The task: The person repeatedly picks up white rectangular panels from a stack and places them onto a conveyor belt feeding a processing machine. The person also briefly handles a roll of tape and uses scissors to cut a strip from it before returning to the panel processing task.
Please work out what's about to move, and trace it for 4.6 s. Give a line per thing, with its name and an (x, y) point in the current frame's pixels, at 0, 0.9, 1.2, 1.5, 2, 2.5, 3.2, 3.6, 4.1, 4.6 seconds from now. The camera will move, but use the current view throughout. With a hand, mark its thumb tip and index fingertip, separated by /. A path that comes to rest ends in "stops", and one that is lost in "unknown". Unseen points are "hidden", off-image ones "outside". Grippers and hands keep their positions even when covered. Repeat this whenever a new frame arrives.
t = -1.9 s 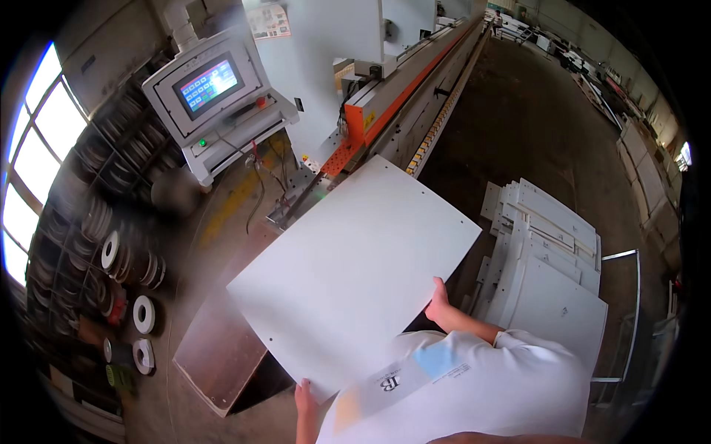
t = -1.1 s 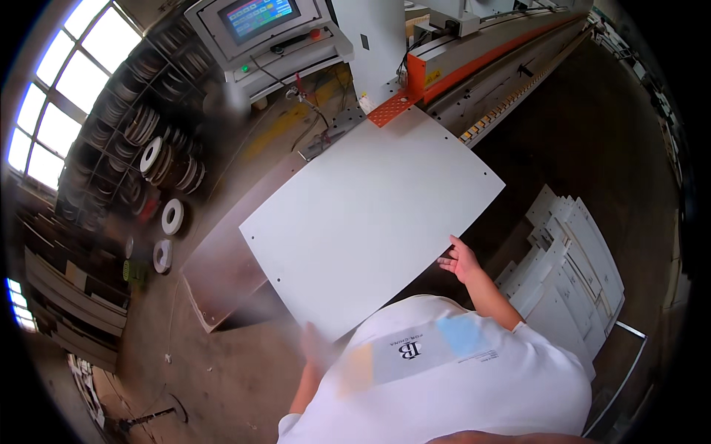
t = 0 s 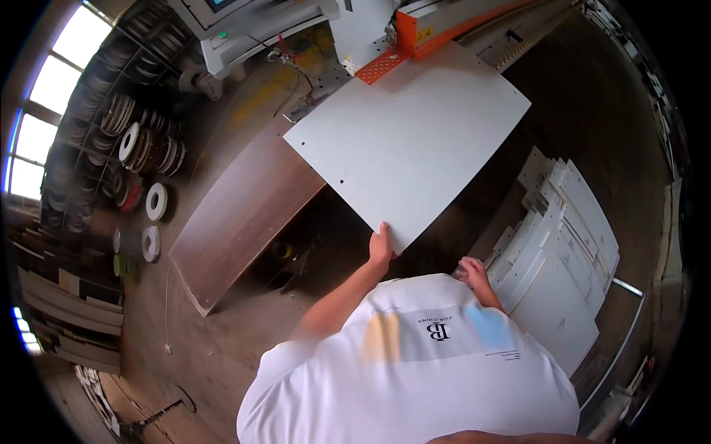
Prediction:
large white drilled panel: (409, 135) (529, 21) stops
long white grooved panel with label: (553, 311) (553, 311) (553, 311) (553, 311) (556, 335) (553, 319) (548, 312) (542, 302) stops
left hand: (384, 222)/(394, 236) (338, 284)/(338, 284) (358, 257)/(357, 258) (377, 238)/(375, 238) (391, 238)/(389, 239) (397, 231)/(395, 234) (388, 184)/(389, 188) (344, 60)/(346, 58) outside outside
right hand: (464, 261)/(463, 258) (470, 326)/(464, 329) (477, 348)/(472, 348) (478, 342)/(472, 340) (481, 345)/(469, 339) (477, 307)/(466, 303) (474, 293)/(467, 288) (463, 272)/(459, 276) (459, 265)/(457, 269) (458, 254)/(456, 260)

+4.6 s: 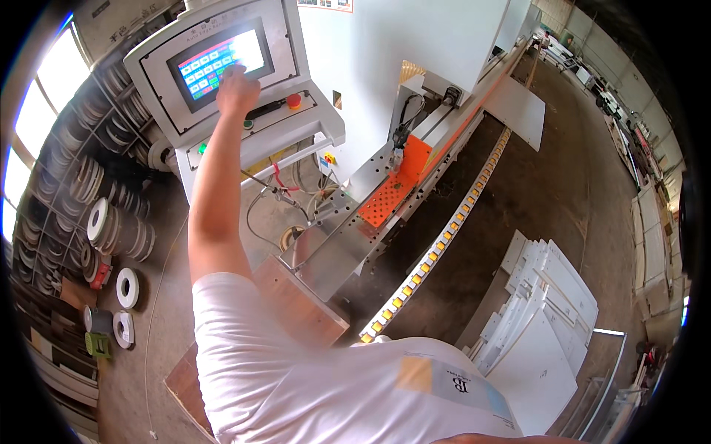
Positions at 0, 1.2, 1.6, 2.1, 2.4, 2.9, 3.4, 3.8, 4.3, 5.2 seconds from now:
long white grooved panel with label: (533, 372) (533, 372) (533, 372) (545, 382) (532, 380) (536, 374) (516, 356) (474, 336) (446, 315) (507, 293)
left hand: (253, 80)/(244, 66) (433, 215)/(430, 215) (468, 340)/(461, 343) (481, 368)/(475, 373) (461, 344)/(455, 348) (446, 302)/(435, 311) (391, 290)/(376, 291) (331, 294)/(318, 279) (344, 315)/(343, 298) (408, 309)/(411, 305)
right hand: (455, 360)/(453, 363) (448, 380)/(448, 382) (453, 404)/(448, 404) (451, 433)/(446, 433) (470, 428)/(465, 427) (495, 438)/(484, 442) (494, 421)/(480, 421) (488, 396)/(477, 398) (467, 392)/(467, 394) (497, 355)/(491, 356)

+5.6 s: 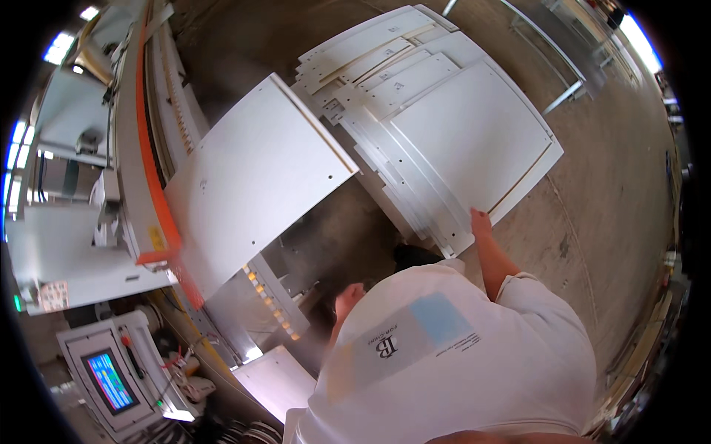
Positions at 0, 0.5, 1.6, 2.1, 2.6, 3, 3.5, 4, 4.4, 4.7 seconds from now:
square white grooved panel: (472, 139) (480, 140) (466, 223) (379, 214) (294, 267) (273, 298) (262, 306) (255, 278) (238, 251) (190, 134)
left hand: (360, 289)/(361, 286) (330, 281)/(331, 280) (401, 243)/(405, 238) (353, 291)/(361, 288) (330, 346)/(340, 340) (338, 342)/(354, 342) (334, 345)/(353, 344) (287, 382)/(304, 383) outside outside
right hand: (473, 208)/(476, 213) (489, 212)/(481, 220) (511, 284)/(495, 286) (482, 229)/(470, 234) (398, 231)/(402, 230) (365, 291)/(375, 279) (356, 314)/(370, 298) (332, 283)/(344, 275) (315, 255)/(326, 250) (407, 220)/(408, 223)

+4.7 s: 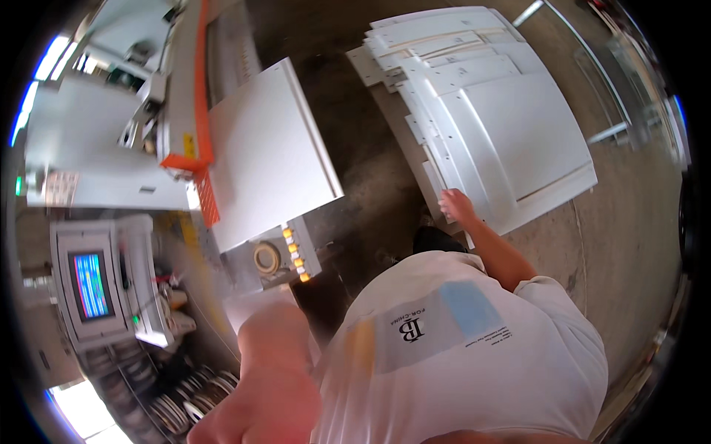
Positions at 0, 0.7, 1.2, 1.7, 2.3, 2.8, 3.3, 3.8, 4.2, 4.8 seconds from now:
square white grooved panel: (522, 133) (522, 133) (528, 131) (526, 159) (503, 173) (396, 185) (314, 236) (284, 242) (277, 221) (264, 149)
left hand: outside (437, 168)/(430, 186) (409, 228)/(397, 237) (454, 166)/(452, 173) (443, 197)/(444, 196) (373, 284)/(378, 277) (332, 312)/(337, 308) (374, 320)/(377, 316) (377, 327)/(380, 324) (371, 318)/(373, 316)
right hand: (442, 192)/(441, 197) (524, 201)/(522, 222) (528, 211)/(517, 219) (521, 259)/(509, 261) (542, 255)/(527, 250) (499, 206)/(486, 211) (398, 226)/(401, 229) (358, 258)/(369, 250) (349, 230)/(358, 225) (378, 200)/(382, 206)

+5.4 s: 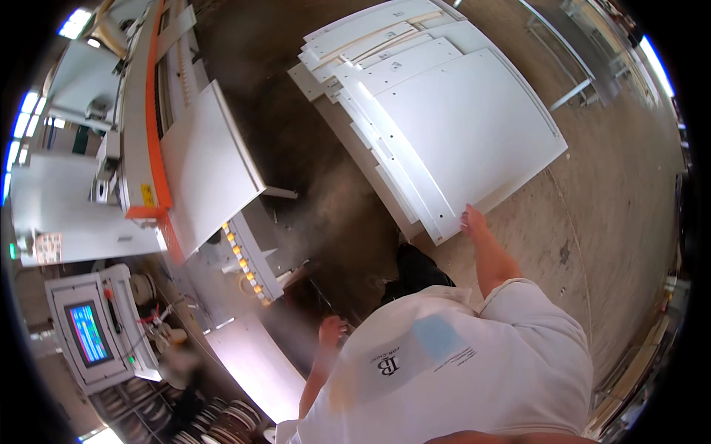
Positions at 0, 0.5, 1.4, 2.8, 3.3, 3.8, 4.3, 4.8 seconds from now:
square white drilled panel: (472, 131) (470, 135) (468, 213) (276, 262) (259, 273) (248, 257) (234, 227) (167, 91)
left hand: (334, 316)/(339, 315) (341, 290)/(344, 291) (401, 236)/(405, 230) (318, 335)/(327, 325) (333, 323)/(350, 318) (314, 306)/(332, 300) (295, 278)/(305, 273) (362, 317)/(361, 312)
right hand: (468, 203)/(463, 209) (476, 204)/(463, 209) (515, 295)/(497, 296) (363, 253)/(372, 254) (339, 286)/(351, 277) (325, 261)/(334, 253) (346, 229)/(353, 224) (467, 191)/(472, 199)

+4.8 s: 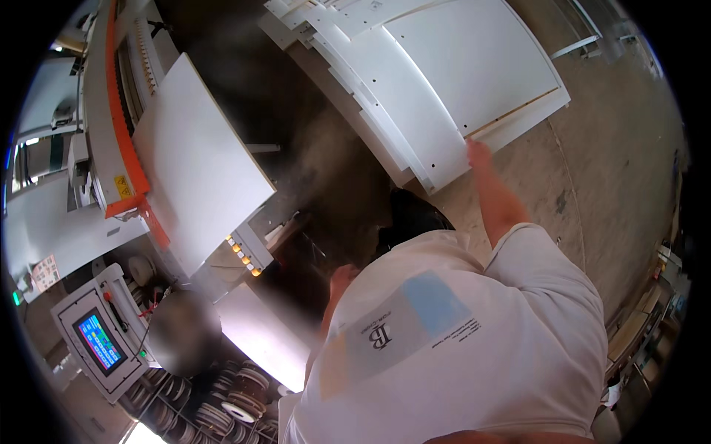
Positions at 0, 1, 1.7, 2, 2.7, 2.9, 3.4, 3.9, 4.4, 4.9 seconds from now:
square white grooved panel: (472, 61) (474, 86) (471, 95) (470, 142) (418, 188) (361, 186) (253, 233) (227, 251) (220, 239) (203, 214)
left hand: (353, 273)/(351, 267) (342, 239)/(345, 241) (344, 214)/(346, 217) (381, 178)/(387, 177) (368, 235)/(377, 230) (345, 263)/(355, 253) (298, 291)/(305, 283) (275, 317)/(278, 313) stops
right hand: (458, 141)/(463, 149) (476, 177)/(477, 184) (487, 176)/(472, 176) (491, 223)/(475, 224) (503, 226)/(488, 227) (479, 202)/(467, 205) (359, 200)/(365, 199) (317, 252)/(324, 245) (306, 242)/(311, 233) (280, 218)/(294, 205)

